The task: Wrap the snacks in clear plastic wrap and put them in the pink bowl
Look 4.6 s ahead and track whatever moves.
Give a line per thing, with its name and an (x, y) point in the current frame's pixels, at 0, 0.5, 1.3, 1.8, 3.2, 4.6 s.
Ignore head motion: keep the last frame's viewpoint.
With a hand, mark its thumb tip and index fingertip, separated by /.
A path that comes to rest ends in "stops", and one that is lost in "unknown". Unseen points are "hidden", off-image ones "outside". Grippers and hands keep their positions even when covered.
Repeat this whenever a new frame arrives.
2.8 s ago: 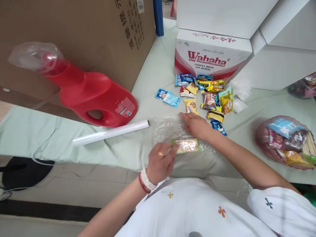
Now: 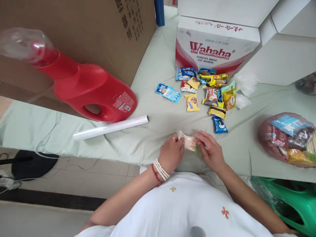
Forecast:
green-edged cracker packet: (188, 142) (189, 143) (190, 146) (192, 133) (299, 141) (299, 141)
clear plastic wrap sheet: (188, 141) (191, 142) (193, 145) (192, 133) (299, 141) (299, 141)
left hand: (183, 143)/(185, 143) (183, 142)/(180, 132) (183, 146)/(181, 132) (196, 150)/(203, 138) (174, 137)/(176, 140) (183, 120)/(180, 126)
right hand: (198, 145)/(193, 137) (202, 145)/(204, 131) (204, 147)/(205, 143) (196, 143)/(191, 135) (260, 112)/(257, 110) (240, 111)/(239, 112)

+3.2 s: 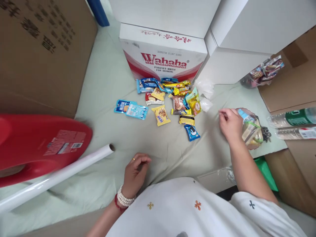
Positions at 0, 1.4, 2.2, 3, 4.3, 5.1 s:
clear plastic wrap sheet: hidden (158, 141) (161, 148) (166, 151) (174, 144) (172, 149)
left hand: (148, 161)/(151, 163) (152, 145)/(151, 150) (158, 148)/(156, 151) (165, 162)/(163, 165) (159, 135)/(160, 136) (156, 145)/(158, 143)
right hand: (220, 115)/(218, 112) (205, 119)/(204, 119) (171, 140)/(172, 140) (167, 140)/(170, 139) (175, 135)/(178, 136) (184, 138)/(184, 136)

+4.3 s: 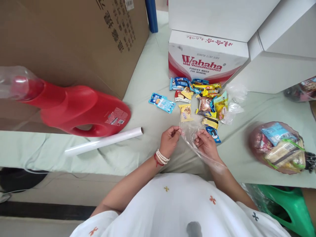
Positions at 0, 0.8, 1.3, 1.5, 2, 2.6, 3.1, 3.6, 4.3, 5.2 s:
clear plastic wrap sheet: (195, 141) (193, 143) (183, 140) (183, 142) (177, 149) (184, 146) (186, 144) (188, 146) (189, 145) (182, 146)
yellow cookie packet: (186, 113) (186, 113) (186, 113) (186, 113) (186, 113) (185, 113) (209, 117) (231, 115) (233, 117) (188, 142)
yellow packet with dark stripe: (210, 122) (210, 122) (210, 122) (210, 122) (210, 122) (210, 122) (210, 122) (210, 122) (236, 119) (180, 143)
left hand: (182, 129)/(182, 130) (179, 136)/(180, 136) (179, 137)/(179, 136) (173, 134)/(174, 135) (153, 133)/(150, 130) (172, 158)/(174, 142) (171, 159)/(173, 142) (170, 159)/(171, 141) (172, 156)/(171, 138) (159, 161)/(160, 164)
right hand: (197, 132)/(199, 134) (206, 137)/(206, 134) (181, 137)/(181, 136) (187, 134)/(189, 133) (204, 131)/(208, 132) (192, 116)/(197, 117) (207, 123)/(210, 112) (224, 123)/(226, 115) (224, 127)/(224, 115) (202, 168)/(199, 170)

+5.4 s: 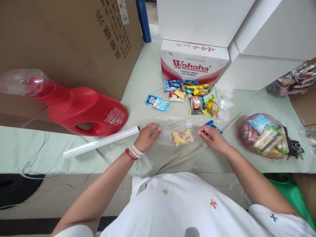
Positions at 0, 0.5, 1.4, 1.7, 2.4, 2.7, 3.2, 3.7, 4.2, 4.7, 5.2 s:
clear plastic wrap sheet: (180, 133) (178, 130) (179, 136) (180, 137) (184, 136) (184, 133) (248, 134) (273, 123) (276, 117) (276, 117) (274, 115)
yellow cookie packet: (183, 137) (188, 136) (179, 137) (178, 138) (181, 134) (182, 132) (247, 137) (273, 123) (276, 117) (276, 117) (274, 115)
yellow packet with dark stripe: hidden hidden (182, 132) (179, 133) (206, 131) (220, 131) (247, 129) hidden hidden hidden hidden
clear plastic wrap sheet: (223, 115) (223, 115) (223, 115) (223, 115) (223, 115) (223, 115) (223, 115) (223, 115) (223, 115) (221, 118) (184, 139)
left hand: (160, 129)/(159, 132) (176, 141)/(185, 136) (164, 137)/(169, 138) (166, 138)/(163, 139) (180, 134)/(175, 125) (181, 136)/(180, 131) (185, 153)/(191, 144) (178, 148)/(183, 146) (174, 147)/(179, 146) (172, 146)/(175, 145) (191, 140)/(189, 140)
right hand: (198, 133)/(199, 136) (183, 121)/(180, 111) (183, 146)/(178, 148) (181, 145)/(175, 148) (191, 135)/(190, 130) (188, 135)/(182, 137) (258, 138)/(261, 132) (286, 120)/(278, 124) (286, 107)/(287, 107) (221, 118)/(219, 120) (259, 124)/(267, 104)

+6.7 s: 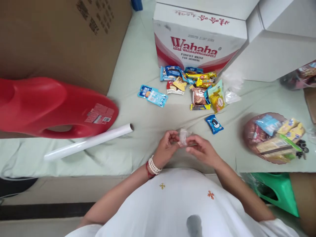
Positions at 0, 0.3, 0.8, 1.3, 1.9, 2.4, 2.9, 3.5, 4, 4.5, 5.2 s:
clear plastic wrap sheet: (183, 137) (174, 134) (181, 131) (181, 134) (184, 135) (193, 127) (188, 129) (199, 139) (192, 135) (190, 134) (194, 133)
pink bowl: (270, 138) (270, 138) (270, 138) (269, 135) (271, 94) stops
left hand: (183, 141)/(178, 135) (173, 135)/(172, 138) (169, 133)/(166, 136) (172, 134)/(169, 137) (172, 136)/(169, 138) (186, 133)/(183, 136) (167, 134)/(163, 133) (195, 133)/(193, 139) (191, 130)/(189, 136) (190, 125)/(187, 127) (188, 125)/(185, 130)
right hand: (190, 147)/(189, 144) (175, 141)/(179, 139) (198, 129)/(199, 129) (252, 153)/(260, 150) (259, 110)/(261, 107) (203, 136)/(201, 132) (202, 124)/(203, 128) (207, 122)/(207, 129) (197, 131)/(196, 133) (193, 129)/(194, 132) (204, 129)/(203, 131)

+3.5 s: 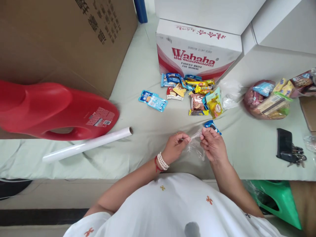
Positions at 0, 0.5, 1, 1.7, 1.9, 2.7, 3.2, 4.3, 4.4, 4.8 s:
clear plastic wrap sheet: (196, 144) (189, 140) (188, 139) (191, 138) (189, 140) (189, 135) (182, 136) (187, 135) (187, 135) (190, 144)
left hand: (192, 138)/(190, 144) (188, 135)/(187, 141) (187, 130)/(184, 132) (185, 130)/(182, 135) (177, 128)/(175, 132) (178, 133)/(179, 136) (169, 124)/(170, 125) (171, 135)/(167, 140) (173, 135)/(171, 144) (180, 152)/(175, 156)
right hand: (204, 127)/(204, 134) (194, 136)/(193, 138) (190, 134)/(192, 137) (201, 134)/(200, 136) (203, 137)/(202, 139) (197, 144)/(197, 141) (195, 135)/(198, 136) (193, 143)/(194, 142) (191, 144)/(192, 143) (201, 142)/(202, 141)

